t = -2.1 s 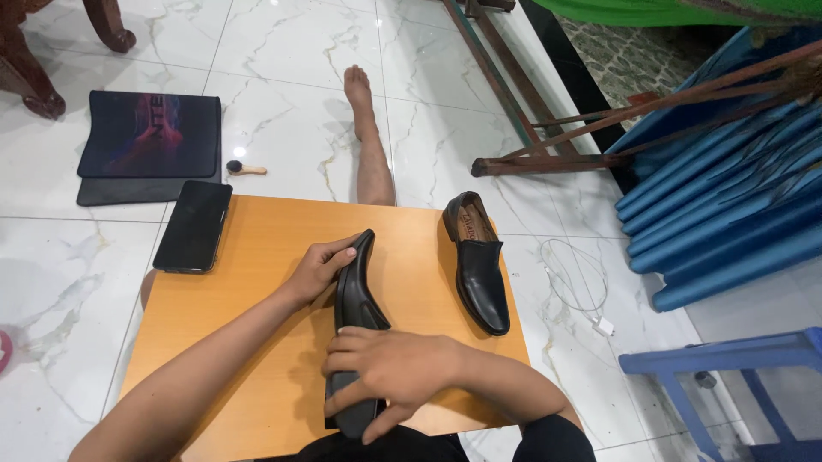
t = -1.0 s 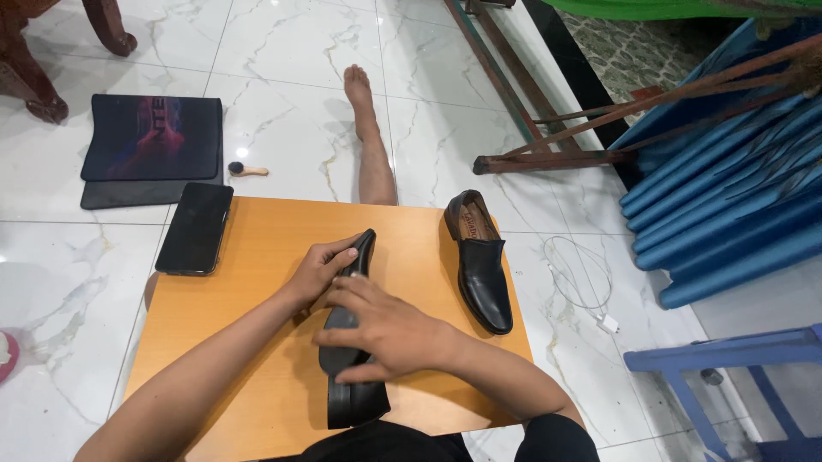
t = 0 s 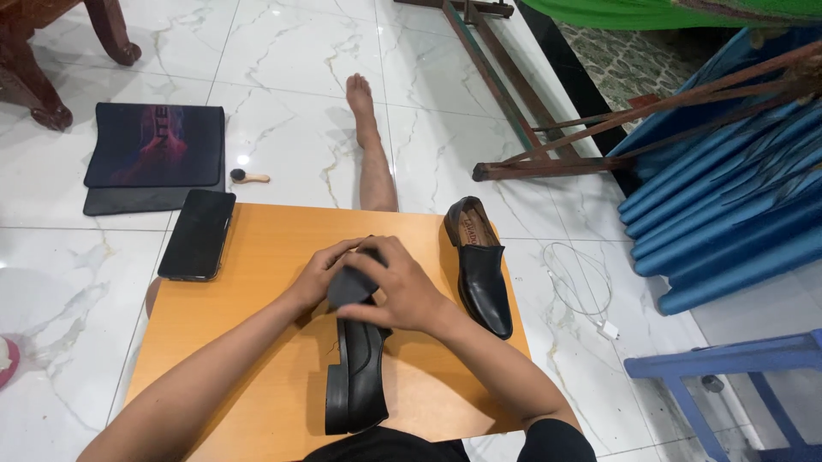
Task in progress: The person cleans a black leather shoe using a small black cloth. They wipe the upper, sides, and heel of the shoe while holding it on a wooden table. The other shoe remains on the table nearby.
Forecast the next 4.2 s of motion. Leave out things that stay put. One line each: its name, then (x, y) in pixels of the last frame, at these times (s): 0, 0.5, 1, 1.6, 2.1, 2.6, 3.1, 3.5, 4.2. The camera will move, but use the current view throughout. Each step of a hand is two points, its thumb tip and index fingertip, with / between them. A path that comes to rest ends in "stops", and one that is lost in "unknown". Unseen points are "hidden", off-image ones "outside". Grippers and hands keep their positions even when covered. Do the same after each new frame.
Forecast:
small black shoe-polishing sponge: (351, 284) (360, 258) (370, 252) (372, 250) (376, 238) stops
right hand: (338, 316)/(340, 261) (346, 277)/(358, 236) (355, 266)/(365, 232) (357, 264)/(369, 228) (388, 236)/(378, 220) (370, 258)/(368, 223) (385, 247)/(374, 222) (381, 252)/(375, 221) (381, 253)/(376, 219)

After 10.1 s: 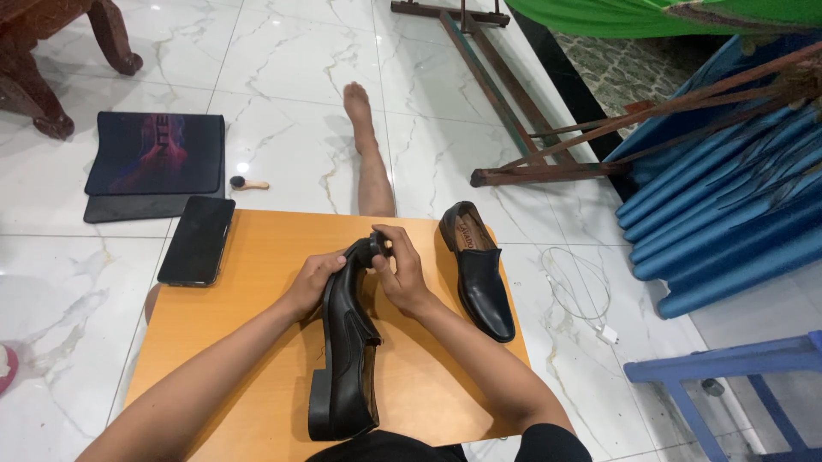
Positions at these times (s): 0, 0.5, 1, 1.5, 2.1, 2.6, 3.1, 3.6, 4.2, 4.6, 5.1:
black leather loafer: (347, 344) (346, 343) (344, 341) (347, 329) stops
small black shoe-polishing sponge: (374, 246) (375, 245) (373, 252) (358, 267) (356, 279) (359, 269) (357, 277) (360, 281) (361, 272) stops
left hand: (339, 257)/(355, 249) (340, 259)/(357, 248) (336, 257)/(357, 249) (325, 247)/(346, 236) stops
right hand: (375, 255)/(372, 224) (370, 258)/(373, 224) (360, 265)/(370, 232) (351, 287)/(355, 244) (353, 298)/(350, 255) (359, 280)/(357, 249) (359, 287)/(355, 255) (361, 296)/(353, 257) (360, 282)/(358, 252) stops

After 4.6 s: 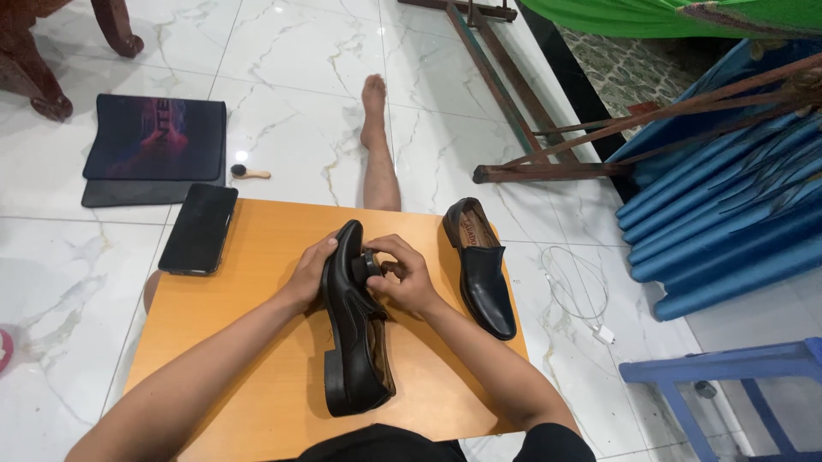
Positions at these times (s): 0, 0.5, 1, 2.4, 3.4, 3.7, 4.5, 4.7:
black leather loafer: (352, 320) (352, 322) (350, 322) (334, 319) stops
left hand: (328, 238)/(351, 226) (328, 240)/(350, 227) (330, 240)/(353, 228) (345, 257)/(355, 243) (342, 260)/(355, 242) (342, 261)/(354, 241) (346, 271)/(355, 234) (351, 271)/(357, 236)

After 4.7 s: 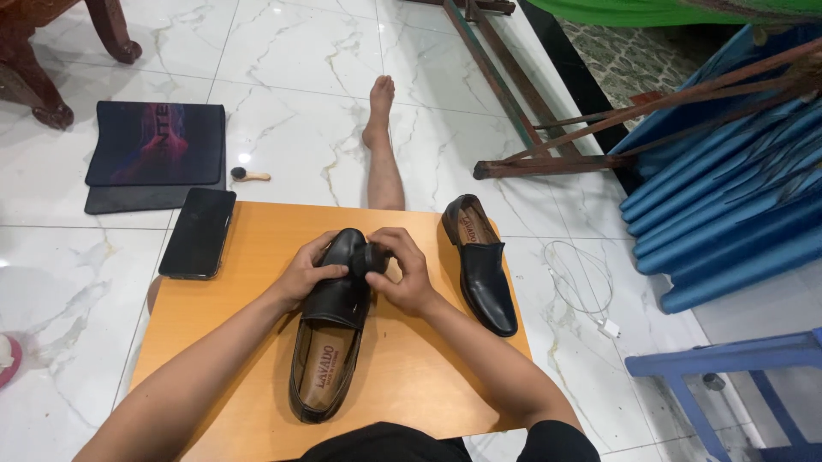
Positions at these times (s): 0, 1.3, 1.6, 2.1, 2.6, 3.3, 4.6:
black leather loafer: (331, 325) (335, 321) (336, 319) (333, 318) (337, 323) (363, 347) (366, 346)
left hand: (347, 273)/(353, 237) (346, 262)/(349, 234) (344, 260)/(347, 232) (342, 262)/(345, 231) (349, 266)/(351, 236) (361, 265)/(368, 271) (365, 266)/(369, 278)
right hand: (363, 275)/(367, 237) (368, 276)/(366, 242) (371, 269)/(371, 239) (365, 282)/(364, 247) (368, 262)/(368, 235) (389, 254)/(375, 229) (385, 249)/(366, 233)

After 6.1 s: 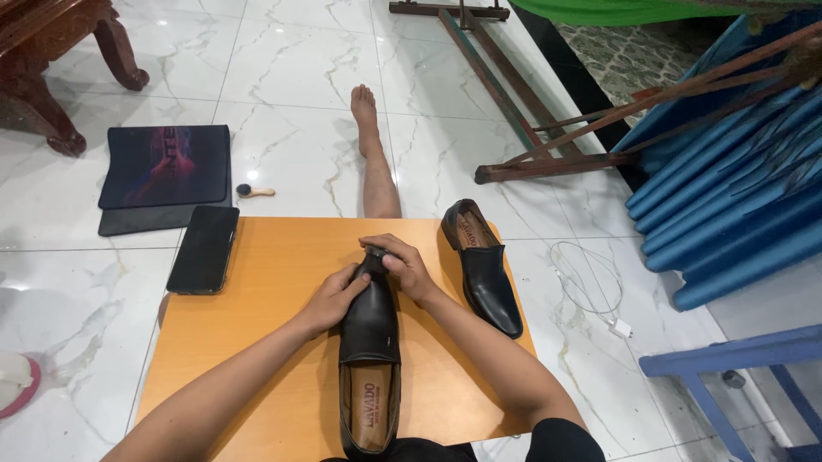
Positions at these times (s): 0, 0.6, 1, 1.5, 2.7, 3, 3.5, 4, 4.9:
black leather loafer: (370, 357) (368, 355) (367, 352) (366, 354) (352, 342) (340, 342) (318, 353) (313, 353) (314, 345)
small black shoe-polishing sponge: (375, 259) (371, 276) (381, 260) (380, 280) (379, 297) (378, 316) (347, 362) (334, 387) (331, 418)
left hand: (365, 273)/(372, 285) (377, 298)/(370, 281) (379, 291)/(373, 283) (376, 293)/(371, 280) (336, 252)/(347, 248) (324, 244)/(330, 241) (329, 250)/(338, 262) stops
right hand: (383, 260)/(362, 241) (361, 294)/(354, 253) (377, 273)/(371, 242) (370, 306)/(368, 258) (366, 319)/(362, 272) (370, 345)/(357, 293) (338, 396)/(330, 345) (327, 425)/(312, 371) (332, 458)/(300, 413)

